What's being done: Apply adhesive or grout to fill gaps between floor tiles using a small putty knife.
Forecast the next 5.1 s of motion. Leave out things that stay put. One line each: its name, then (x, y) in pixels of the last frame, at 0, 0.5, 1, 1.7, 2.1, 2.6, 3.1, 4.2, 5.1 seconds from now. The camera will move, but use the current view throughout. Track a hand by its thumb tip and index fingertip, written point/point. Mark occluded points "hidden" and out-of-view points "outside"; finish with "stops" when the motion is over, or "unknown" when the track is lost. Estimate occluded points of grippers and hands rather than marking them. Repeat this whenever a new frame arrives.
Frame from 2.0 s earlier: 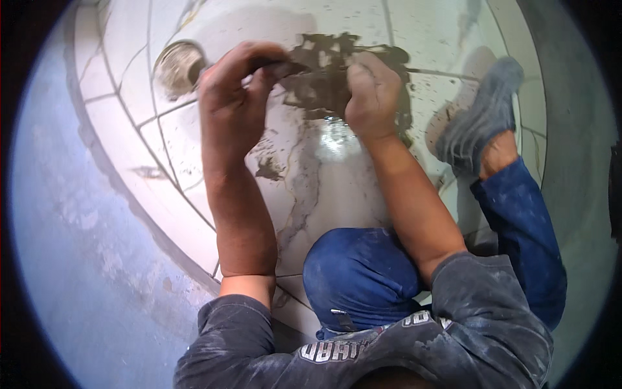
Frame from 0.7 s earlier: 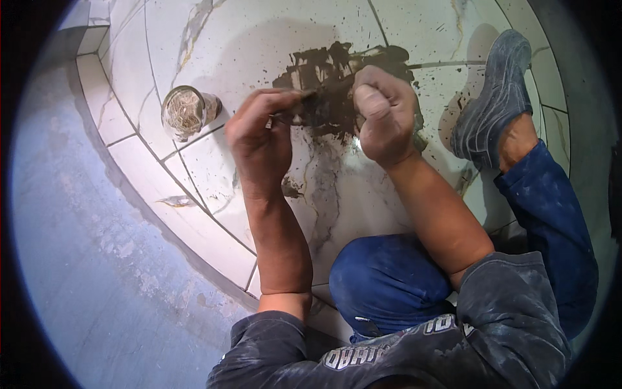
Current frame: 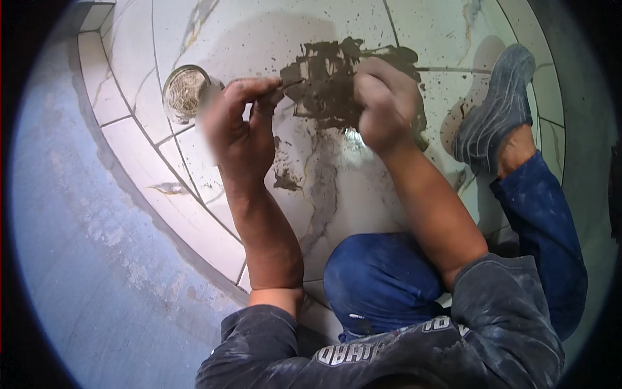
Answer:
small dark putty knife: (284, 87) (255, 83) (211, 82) (92, 153) (100, 159) (98, 156) (104, 156) (119, 131) (116, 133)
right hand: (362, 84)/(366, 100) (369, 81)/(373, 97) (372, 80)/(365, 94) (374, 85)/(372, 98) (379, 79)/(376, 94) (385, 77)/(378, 94) (369, 70)/(366, 89) (368, 76)/(366, 92) (365, 72)/(367, 94)

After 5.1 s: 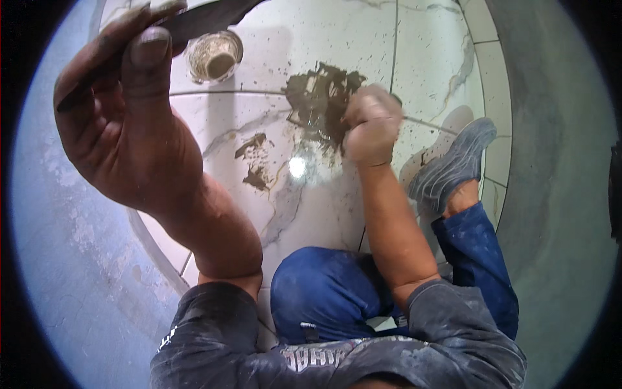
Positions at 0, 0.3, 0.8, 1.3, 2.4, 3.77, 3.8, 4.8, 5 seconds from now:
small dark putty knife: (173, 29) (179, 22) (184, 18) (255, 36) (256, 38) (266, 49) (265, 48) (265, 50) (273, 49)
left hand: (128, 48)/(127, 23) (132, 44)/(126, 19) (129, 42)/(124, 19) (236, 32)/(218, 11) (251, 43)/(231, 15) (272, 44)/(257, 15) (271, 41)/(257, 13) (270, 43)/(258, 13) (279, 48)/(264, 22)
right hand: (372, 101)/(365, 119) (370, 102)/(360, 116) (373, 105)/(362, 119) (364, 103)/(358, 117) (365, 109)/(354, 121) (371, 109)/(360, 121) (374, 110)/(361, 121) (362, 108)/(353, 120) (363, 109)/(354, 122)

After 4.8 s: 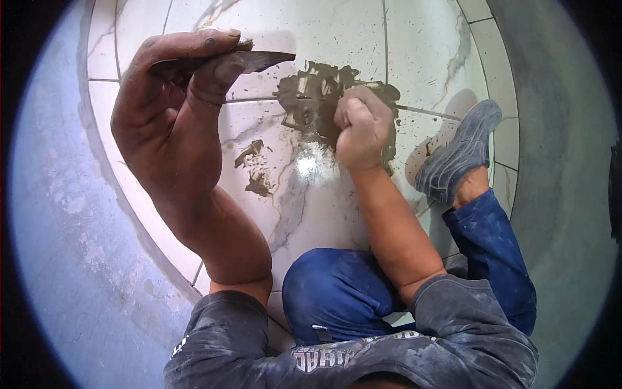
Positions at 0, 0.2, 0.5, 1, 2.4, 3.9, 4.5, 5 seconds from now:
small dark putty knife: (233, 62) (240, 60) (245, 53) (314, 95) (278, 53) (261, 62) (311, 84) (312, 89)
left hand: (238, 55)/(219, 28) (247, 58)/(226, 36) (247, 58)/(228, 32) (317, 90)/(320, 84) (272, 61)/(268, 38) (255, 59)/(244, 38) (310, 72)/(316, 66) (309, 78)/(310, 72)
right hand: (356, 102)/(349, 115) (357, 102)/(350, 116) (364, 104)/(355, 117) (423, 105)/(416, 125) (364, 100)/(356, 116) (353, 98)/(351, 116) (360, 106)/(352, 122) (360, 105)/(353, 121)

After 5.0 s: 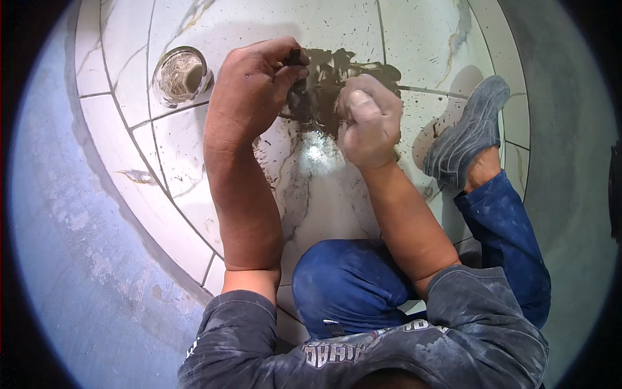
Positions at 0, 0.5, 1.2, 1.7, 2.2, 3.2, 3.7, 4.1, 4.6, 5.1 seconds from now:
small dark putty knife: (298, 83) (299, 83) (267, 74) (245, 56) (237, 63) (235, 65) (239, 60) (241, 61) (235, 66) (267, 62)
left hand: (294, 71)/(295, 65) (297, 72)/(297, 64) (269, 67)/(275, 56) (240, 61)/(232, 44) (240, 65)/(233, 46) (235, 67)/(229, 49) (240, 72)/(232, 50) (243, 72)/(237, 52) (241, 70)/(233, 51) (255, 70)/(255, 50)
right hand: (350, 94)/(345, 111) (349, 88)/(342, 106) (343, 90)/(336, 106) (355, 86)/(345, 105) (343, 93)/(339, 108) (347, 98)/(341, 111) (345, 86)/(344, 101) (348, 75)/(344, 94) (357, 76)/(348, 97) (378, 96)/(377, 117)

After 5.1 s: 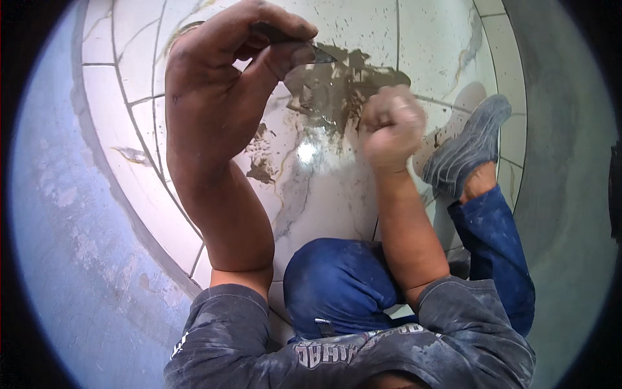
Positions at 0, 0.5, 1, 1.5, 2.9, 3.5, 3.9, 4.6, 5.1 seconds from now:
small dark putty knife: (299, 46) (297, 50) (366, 102) (440, 106) (399, 122) (403, 155) (382, 83) (343, 111) (318, 71)
left hand: (285, 52)/(290, 31) (296, 52)/(301, 26) (348, 100)/(374, 88) (322, 52)/(334, 17) (292, 35)/(309, 4) (326, 40)/(325, 8) (318, 37)/(312, 4) (315, 37)/(316, 3) (303, 36)/outside
right hand: (394, 99)/(390, 119) (448, 124)/(430, 124) (357, 114)/(371, 103) (431, 106)/(437, 100) (398, 124)/(404, 120) (402, 154)/(400, 147) (383, 95)/(382, 88) (347, 117)/(347, 108) (322, 84)/(331, 75)

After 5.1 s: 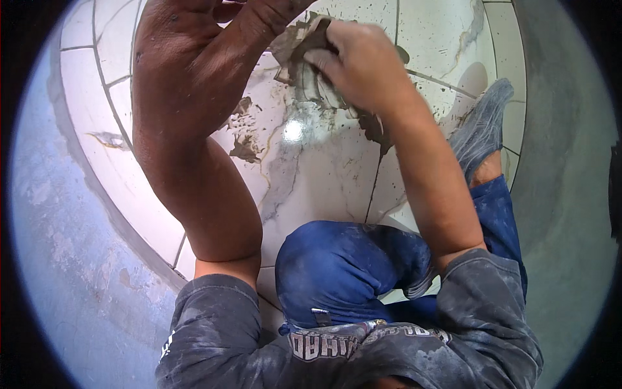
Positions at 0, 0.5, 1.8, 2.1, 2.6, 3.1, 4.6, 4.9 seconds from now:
small dark putty knife: (313, 41) (338, 42) (407, 69) (407, 65) (417, 56) (398, 40) (309, 50) (332, 42)
right hand: (317, 55)/(327, 46) (347, 40)/(350, 33) (405, 67)/(410, 64) (408, 61)/(416, 67) (412, 55)/(421, 61) (391, 40)/(392, 34) (311, 41)/(297, 38) (324, 41)/(320, 31)

